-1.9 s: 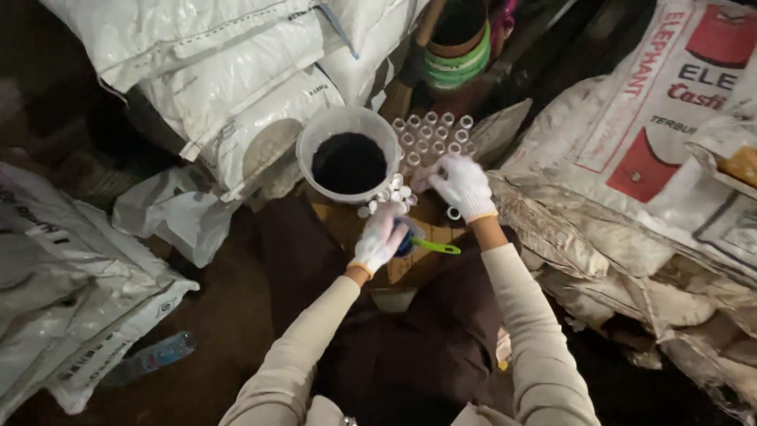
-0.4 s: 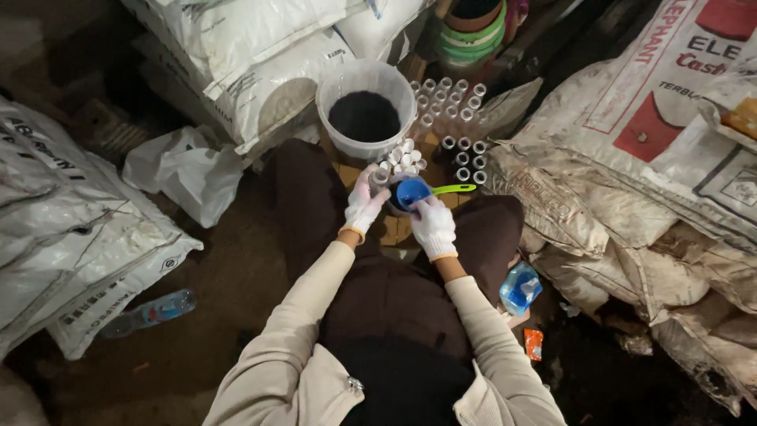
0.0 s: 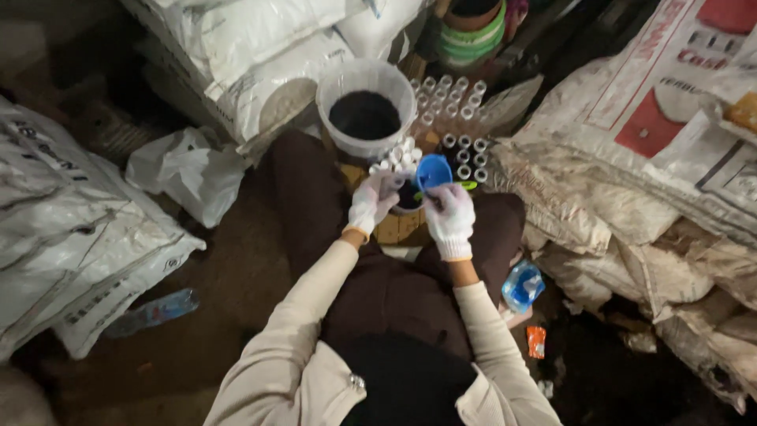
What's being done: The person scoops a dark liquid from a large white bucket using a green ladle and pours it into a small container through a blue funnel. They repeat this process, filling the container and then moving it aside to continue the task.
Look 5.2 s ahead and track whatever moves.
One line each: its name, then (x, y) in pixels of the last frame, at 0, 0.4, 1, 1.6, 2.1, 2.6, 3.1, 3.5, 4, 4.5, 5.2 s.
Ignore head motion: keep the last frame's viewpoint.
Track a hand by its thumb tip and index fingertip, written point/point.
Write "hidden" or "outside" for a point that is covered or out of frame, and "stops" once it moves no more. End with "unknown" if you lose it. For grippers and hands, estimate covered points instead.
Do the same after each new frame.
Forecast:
blue funnel: (433, 174) (407, 181) (393, 169) (393, 170) (394, 171) (393, 170) (391, 169) (393, 171) (388, 167) (386, 165) (389, 171)
green ladle: (459, 186) (459, 186) (459, 186) (432, 186) (426, 185) (429, 200) (434, 199) (438, 201) (442, 196) (430, 195) (434, 199)
right hand: (426, 200)/(426, 195) (425, 201)/(422, 192) (452, 187)/(459, 185) (432, 184)/(438, 182) (411, 190)/(419, 186) (431, 211)/(433, 205) (433, 207)/(432, 199) (442, 187)/(442, 188) (471, 197)/(470, 199) (445, 204)/(444, 200) (456, 200)/(453, 198)

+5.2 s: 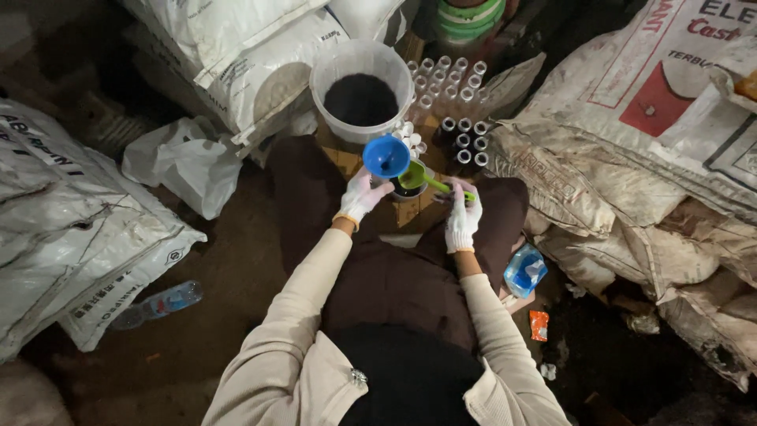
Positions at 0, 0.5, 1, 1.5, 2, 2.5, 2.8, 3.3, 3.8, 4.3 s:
blue funnel: (386, 156) (390, 156) (395, 162) (403, 167) (399, 168) (397, 162) stops
green ladle: (431, 182) (433, 184) (477, 157) (463, 155) (442, 157) (437, 161) (431, 167) (479, 143) (430, 180) (426, 183)
right hand: (455, 183)/(452, 181) (466, 182)/(462, 182) (541, 167)/(538, 171) (529, 161)/(522, 164) (502, 163)/(494, 167) (480, 173)/(473, 180) (473, 180)/(470, 183) (523, 166)/(524, 169) (452, 170)/(445, 169) (454, 175)/(447, 172)

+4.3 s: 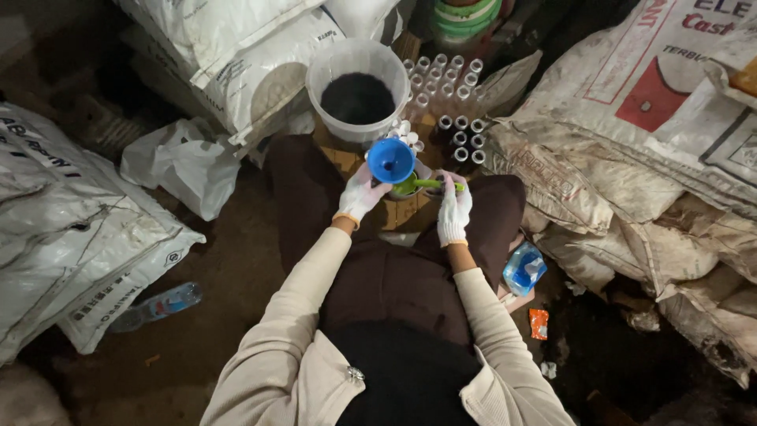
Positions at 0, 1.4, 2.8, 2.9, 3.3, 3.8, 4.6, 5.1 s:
green ladle: (422, 183) (465, 150) (451, 153) (468, 155) (434, 184) (421, 187) (433, 189) (435, 178)
right hand: (450, 175)/(443, 172) (536, 168)/(527, 168) (507, 190)/(497, 180) (519, 178)/(519, 178) (455, 183)/(464, 183) (436, 186)/(442, 185) (454, 184)/(456, 186) (443, 194)/(444, 188)

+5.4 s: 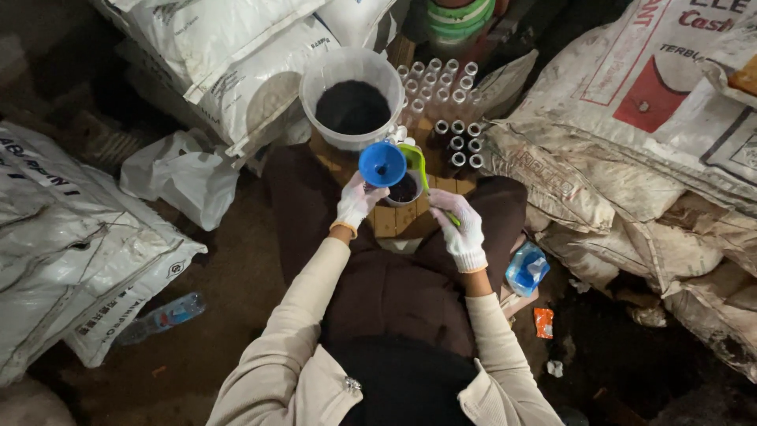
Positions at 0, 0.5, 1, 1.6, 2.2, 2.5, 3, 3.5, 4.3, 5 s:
green ladle: (423, 178) (419, 187) (421, 192) (460, 155) (437, 166) (428, 168) (454, 155) (421, 191) (416, 192) (415, 194)
right hand: (429, 209)/(428, 202) (420, 209)/(419, 200) (437, 196)/(434, 190) (507, 172)/(505, 172) (471, 204)/(474, 191) (465, 220)/(463, 209) (479, 186)/(481, 179) (430, 193)/(441, 184) (423, 190)/(430, 184) (424, 193)/(430, 187)

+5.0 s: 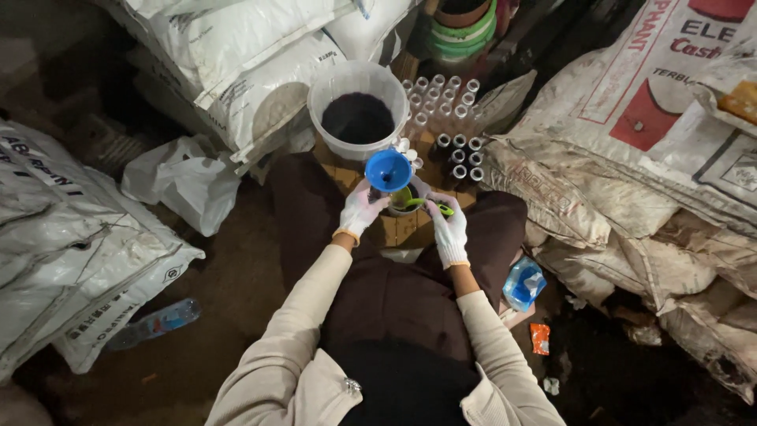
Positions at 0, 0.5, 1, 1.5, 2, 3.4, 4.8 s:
green ladle: (416, 202) (439, 196) (461, 173) (438, 184) (424, 186) (415, 193) (469, 176)
right hand: (426, 202)/(431, 196) (467, 196)/(470, 192) (501, 193)/(507, 183) (463, 222)/(466, 206) (450, 228)/(448, 218) (424, 189)/(430, 179) (503, 181)/(511, 180)

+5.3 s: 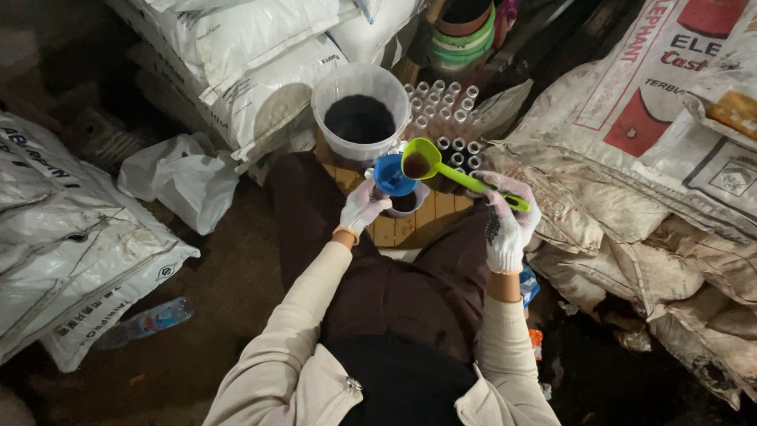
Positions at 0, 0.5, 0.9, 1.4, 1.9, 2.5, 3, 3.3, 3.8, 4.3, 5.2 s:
green ladle: (455, 175) (444, 181) (426, 178) (440, 178) (429, 167) (467, 155) (429, 169) (416, 185) (453, 184) (423, 196) (423, 197)
right hand: (489, 188)/(492, 179) (473, 201)/(475, 186) (450, 201)/(452, 186) (459, 208)/(458, 194) (452, 221)/(447, 211) (499, 248)/(489, 236) (463, 229)/(453, 227) (442, 226)/(430, 218) (471, 182)/(477, 178) (442, 185)/(446, 183) (441, 187)/(446, 185)

